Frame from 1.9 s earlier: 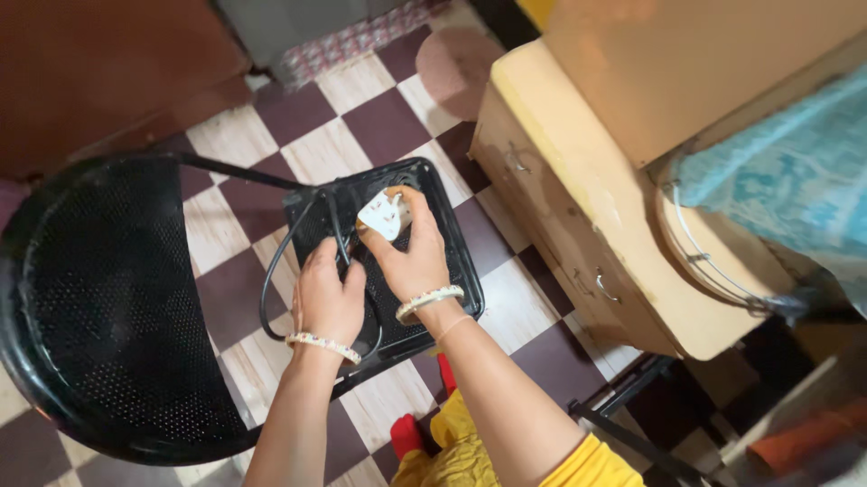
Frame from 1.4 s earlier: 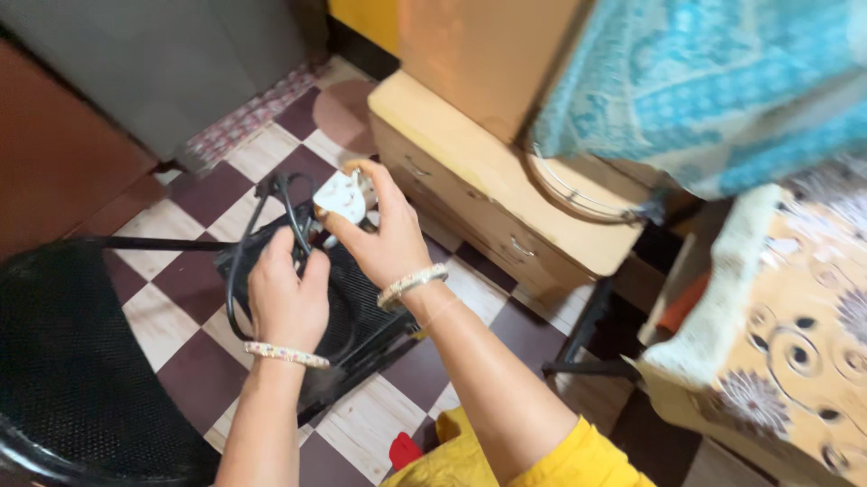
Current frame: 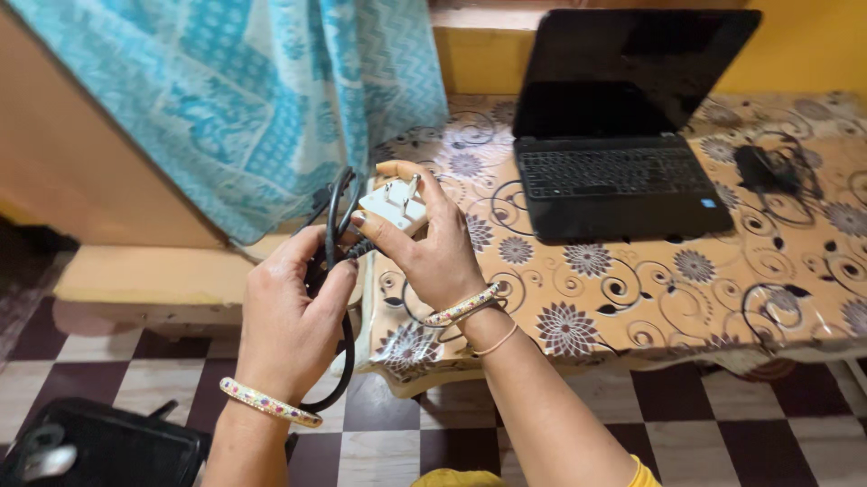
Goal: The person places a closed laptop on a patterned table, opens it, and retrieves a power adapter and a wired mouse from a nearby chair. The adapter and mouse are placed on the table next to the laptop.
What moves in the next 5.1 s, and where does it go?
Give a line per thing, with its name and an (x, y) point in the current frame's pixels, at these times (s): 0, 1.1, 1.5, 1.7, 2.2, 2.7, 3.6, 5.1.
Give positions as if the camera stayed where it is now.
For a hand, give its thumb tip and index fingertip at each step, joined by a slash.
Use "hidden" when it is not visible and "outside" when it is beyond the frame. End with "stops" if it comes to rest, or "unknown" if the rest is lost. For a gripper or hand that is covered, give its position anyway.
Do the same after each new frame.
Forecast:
black power cord with white plug: (344, 246) (770, 253) outside outside outside outside outside (812, 190)
left hand: (347, 263)/(343, 243) (805, 273)/(795, 240) outside outside outside outside outside (834, 177)/(834, 152)
right hand: (360, 221)/(379, 172) (825, 246)/(848, 216) outside outside outside outside outside (830, 175)/(858, 147)

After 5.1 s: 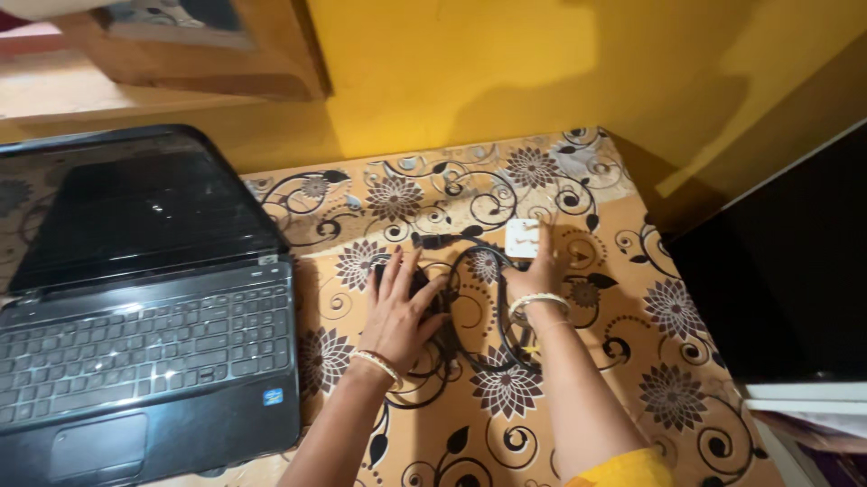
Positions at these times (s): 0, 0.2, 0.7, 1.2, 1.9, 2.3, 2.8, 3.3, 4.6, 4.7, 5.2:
black power cord with white plug: (496, 287) (492, 282) (480, 298) (480, 298) (480, 298) (480, 298) (480, 298) (480, 298) hidden hidden hidden
left hand: (441, 319)/(442, 276) (424, 318)/(425, 273) (247, 360)/(227, 319) outside outside outside outside outside unknown
right hand: (506, 270)/(546, 221) (504, 269)/(553, 226) (338, 302)/(368, 241) (222, 365)/(269, 317) (205, 373)/(266, 325) (157, 390)/(219, 329) outside outside unknown

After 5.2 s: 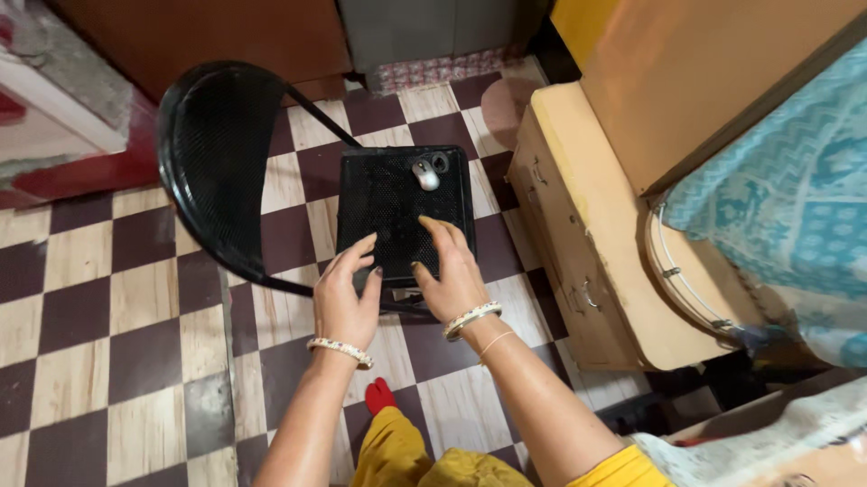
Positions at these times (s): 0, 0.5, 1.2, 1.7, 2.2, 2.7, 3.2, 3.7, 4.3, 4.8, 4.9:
silver wired mouse with bundled cable: (425, 174) (425, 174) (415, 179) (415, 195) (394, 177) (367, 161) (374, 139) (456, 161) (730, 334) outside outside
left hand: (376, 271)/(370, 236) (361, 194)/(352, 170) (382, 189)/(371, 187) (383, 188)/(376, 190) (378, 183)/(373, 188) (368, 149)/(376, 155) (383, 132)/(386, 130) (469, 164)/(474, 155) (759, 379)/(762, 359) outside outside
right hand: (417, 265)/(424, 214) (387, 204)/(399, 162) (405, 194)/(418, 159) (420, 199)/(418, 177) (388, 180)/(403, 157) (363, 149)/(377, 132) (371, 139)/(386, 114) (448, 175)/(478, 147) (744, 403)/(817, 387) outside outside

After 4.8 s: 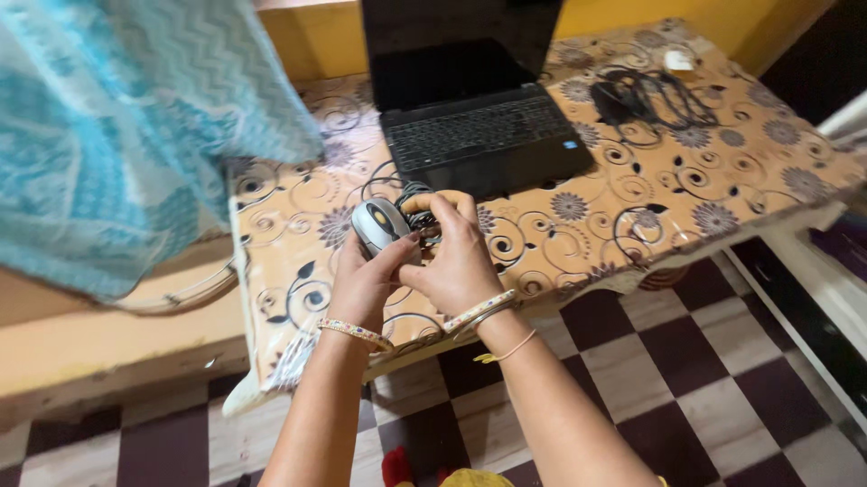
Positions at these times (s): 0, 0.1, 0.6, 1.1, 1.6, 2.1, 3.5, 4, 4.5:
silver wired mouse with bundled cable: (383, 229) (405, 219) (484, 186) (611, 161) (641, 141) (620, 142) (642, 133) stops
left hand: (406, 244)/(392, 217) (427, 234)/(416, 216) (495, 205)/(494, 186) (623, 175)/(621, 159) (655, 152)/(642, 139) (637, 151)/(615, 142) (654, 129)/(626, 120) (652, 127)/(625, 120) (649, 121)/(624, 115)
right hand: (404, 267)/(410, 207) (429, 258)/(442, 200) (533, 198)/(545, 161) (662, 173)/(663, 146) (686, 147)/(684, 131) (657, 145)/(654, 134) (650, 112)/(634, 99) (656, 107)/(645, 97) (667, 99)/(652, 91)

